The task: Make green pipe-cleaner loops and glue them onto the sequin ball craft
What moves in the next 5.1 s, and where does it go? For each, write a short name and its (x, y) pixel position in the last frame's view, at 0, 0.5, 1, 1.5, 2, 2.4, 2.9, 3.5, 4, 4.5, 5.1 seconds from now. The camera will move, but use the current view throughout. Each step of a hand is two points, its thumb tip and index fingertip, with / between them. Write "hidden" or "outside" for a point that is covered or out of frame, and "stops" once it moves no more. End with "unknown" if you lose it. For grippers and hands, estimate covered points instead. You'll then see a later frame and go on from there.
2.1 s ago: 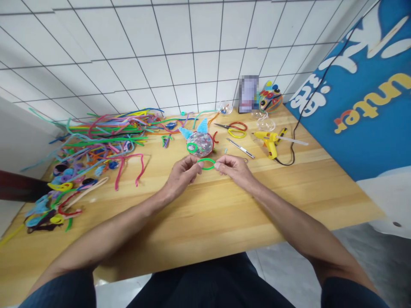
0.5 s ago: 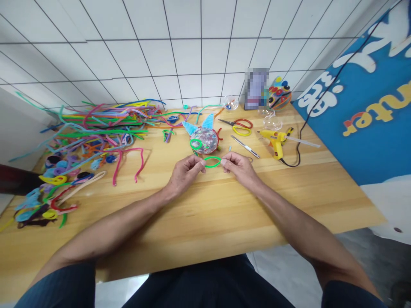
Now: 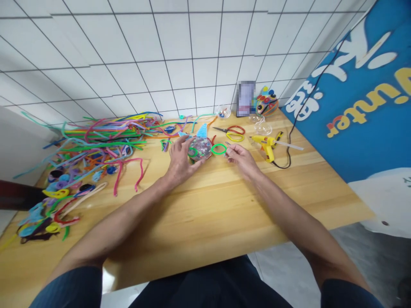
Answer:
green pipe-cleaner loop: (219, 150) (209, 151) (209, 151) stops
right hand: (223, 149)/(227, 153) (213, 148)/(218, 152) (213, 147)/(218, 153) stops

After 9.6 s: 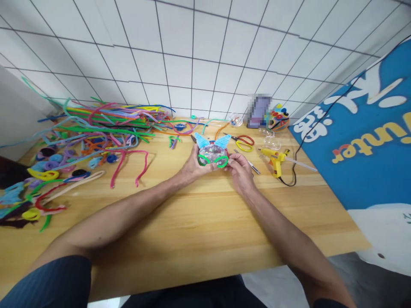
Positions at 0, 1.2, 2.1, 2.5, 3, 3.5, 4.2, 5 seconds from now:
left hand: (217, 165)/(206, 146) (219, 165)/(205, 146) (218, 164)/(206, 147) (218, 165)/(207, 147) (218, 165)/(207, 148) (218, 165)/(207, 149) (214, 167)/(211, 142) (207, 169)/(204, 146)

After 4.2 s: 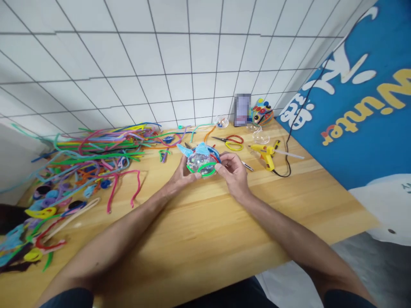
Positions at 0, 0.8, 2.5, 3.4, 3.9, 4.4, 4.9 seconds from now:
green pipe-cleaner loop: (207, 169) (206, 172) (203, 167) (199, 172) stops
yellow hot glue gun: hidden hidden (262, 150) (244, 169) stops
left hand: (202, 174)/(198, 150) (197, 177)/(192, 154) (197, 169)/(195, 154) (194, 172)/(192, 156) stops
right hand: (213, 164)/(221, 160) (218, 166)/(222, 161) (257, 152)/(259, 154) (238, 177)/(235, 174) (238, 176)/(238, 178) (237, 177)/(241, 180) (236, 177)/(240, 181)

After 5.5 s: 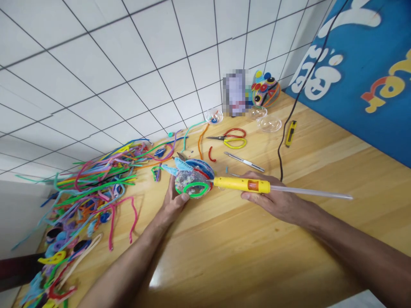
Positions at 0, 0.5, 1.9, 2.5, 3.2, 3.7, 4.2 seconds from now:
yellow hot glue gun: (243, 184) (245, 184) (279, 143) (282, 145) stops
right hand: (240, 192)/(246, 194) (240, 191)/(245, 194) (272, 149)/(276, 146) (205, 189)/(214, 163) (203, 186)/(205, 169) stops

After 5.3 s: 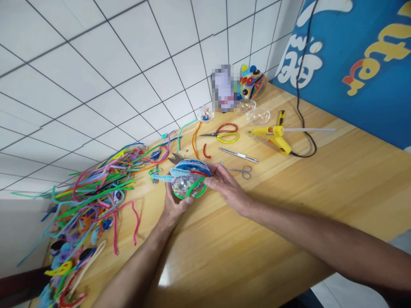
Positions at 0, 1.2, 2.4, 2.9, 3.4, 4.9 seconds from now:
green pipe-cleaner loop: (196, 187) (200, 186) (204, 180) (203, 180) stops
left hand: (190, 198)/(176, 173) (195, 196)/(182, 170) (196, 190)/(184, 164) (195, 190)/(182, 163) (194, 190)/(182, 164) (197, 184)/(184, 167)
right hand: (201, 179)/(202, 170) (203, 178)/(205, 171) (206, 176)/(206, 169) (206, 176)/(208, 171) (205, 178)/(207, 172) (204, 184)/(202, 179)

